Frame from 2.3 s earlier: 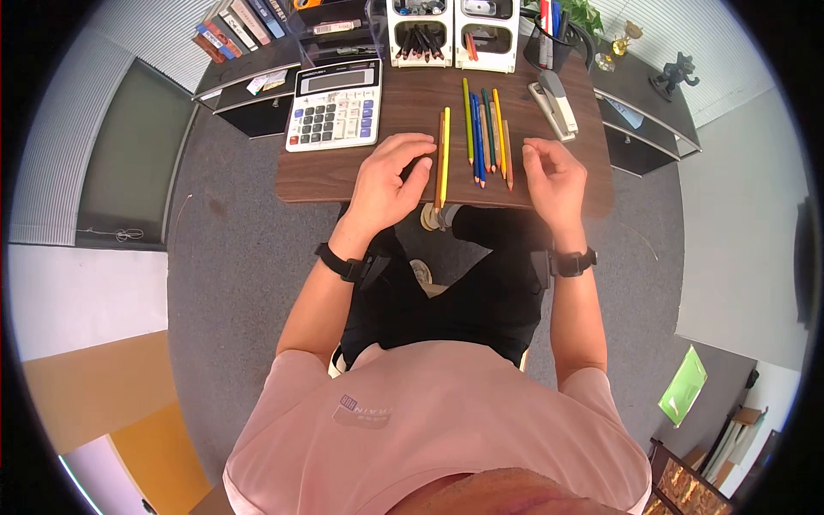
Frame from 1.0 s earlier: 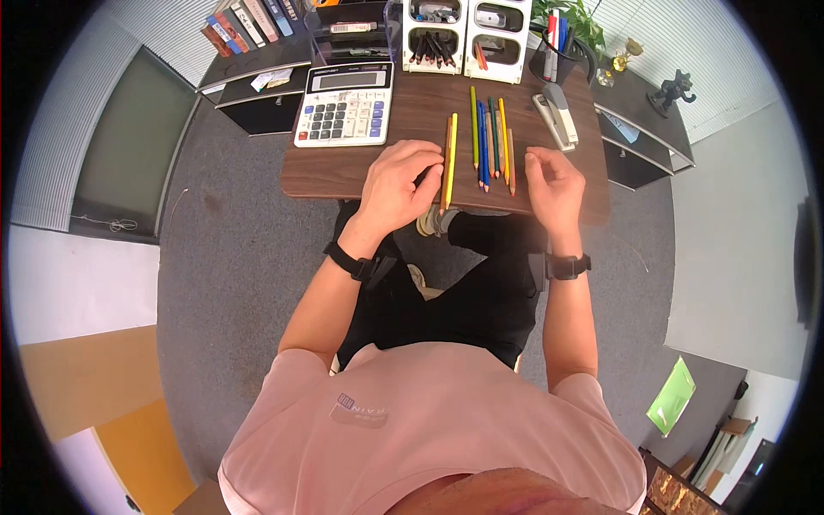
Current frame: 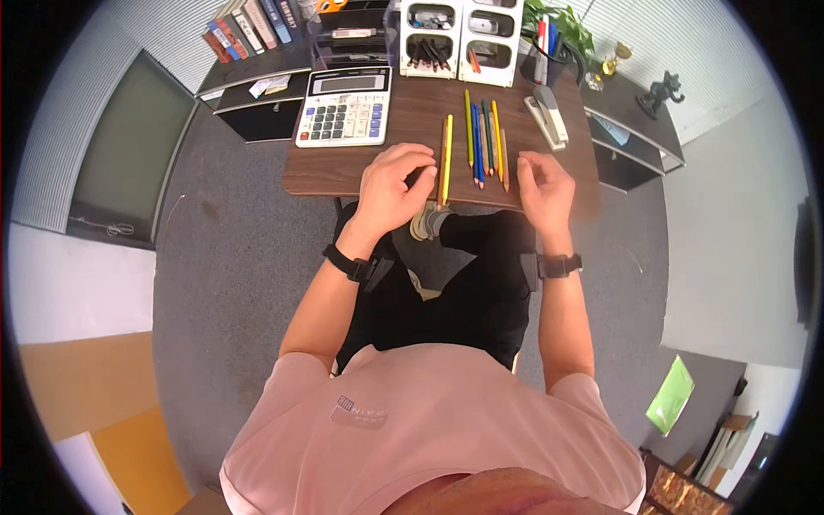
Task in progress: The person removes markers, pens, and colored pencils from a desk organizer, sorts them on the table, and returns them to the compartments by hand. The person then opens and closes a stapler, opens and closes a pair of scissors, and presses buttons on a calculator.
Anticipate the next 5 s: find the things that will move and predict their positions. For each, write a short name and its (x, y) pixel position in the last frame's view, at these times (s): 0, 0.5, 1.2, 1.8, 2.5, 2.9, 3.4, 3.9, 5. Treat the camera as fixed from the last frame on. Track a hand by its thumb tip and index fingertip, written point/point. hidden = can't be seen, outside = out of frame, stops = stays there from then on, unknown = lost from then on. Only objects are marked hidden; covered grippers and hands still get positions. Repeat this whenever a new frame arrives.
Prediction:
pair of yellow and orange-brown colored pencils: (445, 162) (445, 162) (445, 162) (445, 162) (445, 162) (445, 162) (446, 161) (444, 165) (508, 76)
left hand: (430, 171)/(429, 162) (431, 168)/(431, 161) (430, 166)/(432, 160) (429, 166)/(431, 159) (417, 154)/(411, 164) stops
right hand: (522, 160)/(523, 158) (523, 160)/(523, 157) (523, 163)/(523, 159) (523, 163)/(523, 160) (520, 166)/(523, 157) (472, 205)/(458, 171) (449, 206)/(432, 174) (443, 206)/(433, 188) (501, 76)/(504, 62)

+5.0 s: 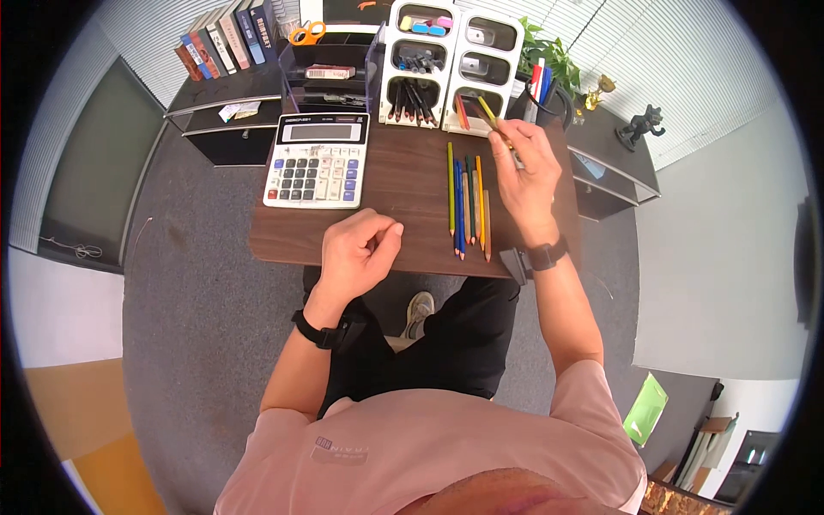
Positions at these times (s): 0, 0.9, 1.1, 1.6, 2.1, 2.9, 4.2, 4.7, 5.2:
pair of yellow and orange-brown colored pencils: (498, 131) (475, 112) stops
right hand: (493, 138)/(498, 122) (501, 229)/(505, 212) (505, 222)/(507, 210) (493, 234)/(499, 218) (482, 242)/(500, 207) (486, 238)/(496, 219) (496, 233)/(499, 224) stops

